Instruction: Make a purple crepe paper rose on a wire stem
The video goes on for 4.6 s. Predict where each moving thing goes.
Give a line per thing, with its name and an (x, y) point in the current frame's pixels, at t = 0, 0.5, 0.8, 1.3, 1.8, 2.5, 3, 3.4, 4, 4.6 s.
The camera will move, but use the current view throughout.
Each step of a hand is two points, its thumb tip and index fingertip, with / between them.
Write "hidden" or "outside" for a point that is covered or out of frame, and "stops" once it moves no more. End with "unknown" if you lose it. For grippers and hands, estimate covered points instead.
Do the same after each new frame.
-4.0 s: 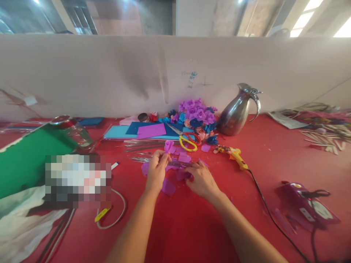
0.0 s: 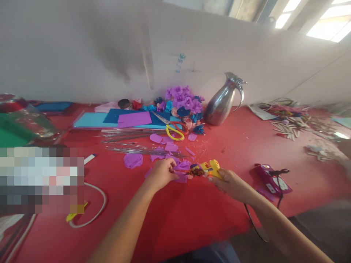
purple crepe paper rose on wire stem: (182, 166) (179, 164) (177, 161) (173, 157) (172, 158) (168, 141) (167, 141) (168, 143) stops
yellow hot glue gun: (209, 169) (213, 144) (215, 146) (215, 145) (223, 148) stops
purple crepe paper petal: (182, 178) (179, 176) (178, 173) (176, 168) (177, 165) (180, 143) (178, 143) (177, 144) (175, 145) (173, 145)
right hand: (207, 177)/(218, 185) (211, 141)/(209, 150) (211, 141)/(212, 151) (212, 148)/(210, 150) (177, 162)/(179, 165) (185, 141)/(181, 143) (182, 144)/(178, 144) (180, 146)/(176, 145) (177, 147)/(174, 146) (179, 149)/(175, 147)

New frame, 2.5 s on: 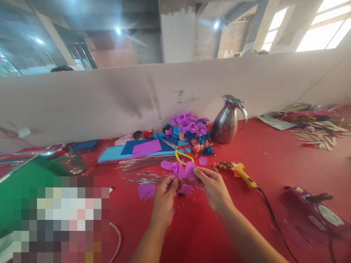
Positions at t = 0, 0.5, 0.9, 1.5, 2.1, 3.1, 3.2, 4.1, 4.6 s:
purple crepe paper rose on wire stem: (178, 169) (177, 170) (178, 171) (180, 173) (180, 173) (181, 175) (182, 174) (188, 184) (186, 174)
purple crepe paper petal: (189, 171) (187, 171) (186, 172) (185, 174) (183, 174) hidden hidden hidden hidden
left hand: (179, 178)/(180, 181) (183, 180)/(180, 181) (184, 181)/(180, 180) (184, 182)/(182, 180) (184, 182)/(182, 180) (184, 184)/(182, 182) (183, 184)/(182, 182) (181, 185)/(182, 182) (181, 182)/(183, 180)
right hand: (194, 169)/(191, 170) (191, 173)/(188, 171) (189, 175)/(186, 173) (186, 177)/(184, 175) (188, 179)/(185, 175) (183, 183)/(180, 177) (183, 184)/(181, 175) (181, 186)/(181, 188) (182, 184)/(182, 183)

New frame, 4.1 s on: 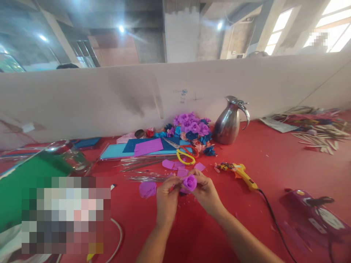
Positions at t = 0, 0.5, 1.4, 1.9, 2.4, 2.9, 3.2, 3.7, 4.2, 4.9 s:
purple crepe paper rose on wire stem: (190, 183) (188, 173) (184, 170) (163, 165) (172, 164) (179, 167) stops
yellow hot glue gun: (240, 172) (240, 172) (240, 172) (240, 172) (240, 172) (239, 172) (239, 171) (213, 180) (204, 181) (205, 181)
left hand: (183, 183)/(184, 181) (182, 181)/(184, 179) (185, 182)/(186, 174) (171, 175)/(171, 176) (174, 175)/(173, 175) (180, 178)/(177, 176) (181, 180)/(178, 177) (182, 181)/(178, 181) stops
right hand: (183, 185)/(182, 187) (184, 183)/(183, 182) (184, 182)/(184, 190) (179, 186)/(180, 193) (238, 169)/(239, 168) unknown

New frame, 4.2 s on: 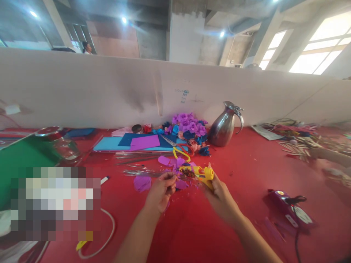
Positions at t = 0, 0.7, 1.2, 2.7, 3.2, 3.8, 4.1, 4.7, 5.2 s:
purple crepe paper rose on wire stem: (177, 165) (178, 165) (178, 165) (182, 165) (179, 165) (180, 167) (180, 167) (182, 173) (184, 167)
yellow hot glue gun: (202, 174) (203, 174) (208, 174) (240, 175) stops
left hand: (179, 178)/(175, 177) (179, 177)/(175, 177) (178, 176)/(174, 176) (185, 177)/(182, 178) (181, 175)/(179, 172) (181, 175)/(178, 175) (182, 175)/(178, 173) (181, 177)/(183, 172) (180, 176)/(180, 171)
right hand: (199, 183)/(198, 179) (202, 183)/(203, 183) (207, 182)/(209, 181) (184, 175)/(181, 175) (182, 176)/(179, 176) (183, 178)/(179, 179) (183, 178)/(180, 179) (184, 179)/(181, 178) (182, 178)/(180, 175)

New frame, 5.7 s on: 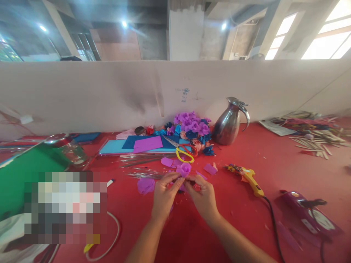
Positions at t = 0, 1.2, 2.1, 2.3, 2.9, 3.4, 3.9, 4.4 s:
purple crepe paper rose on wire stem: (185, 170) (178, 173) (157, 162) (167, 166) (167, 172) (170, 172) (165, 172) (169, 172)
purple crepe paper petal: hidden hidden (181, 185) (180, 179) (180, 181) (181, 181) (180, 182) (183, 174)
left hand: (184, 179)/(184, 175) (179, 178)/(181, 176) (164, 169)/(164, 170) (172, 174)/(173, 175) (174, 178)/(175, 177) (177, 179)/(178, 179) (176, 177)/(174, 177) (181, 179)/(184, 177)
right hand: (185, 181)/(182, 181) (185, 183)/(179, 182) (189, 187)/(185, 190) (189, 185)/(185, 187) (191, 188)/(185, 187) (185, 185)/(182, 184) (183, 183)/(183, 186) (186, 179)/(184, 182)

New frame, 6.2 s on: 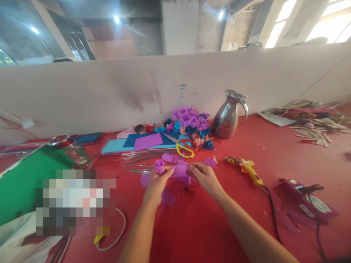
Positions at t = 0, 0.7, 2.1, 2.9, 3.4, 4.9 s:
yellow hot glue gun: (247, 167) (247, 167) (223, 210) (222, 209) (224, 203) (224, 205)
purple crepe paper petal: (180, 171) (195, 196) (194, 203) stops
right hand: (189, 170)/(187, 171) (251, 169)/(255, 168) (227, 221)/(226, 218) (227, 219)/(225, 214) (228, 214)/(227, 208) (229, 215)/(228, 208)

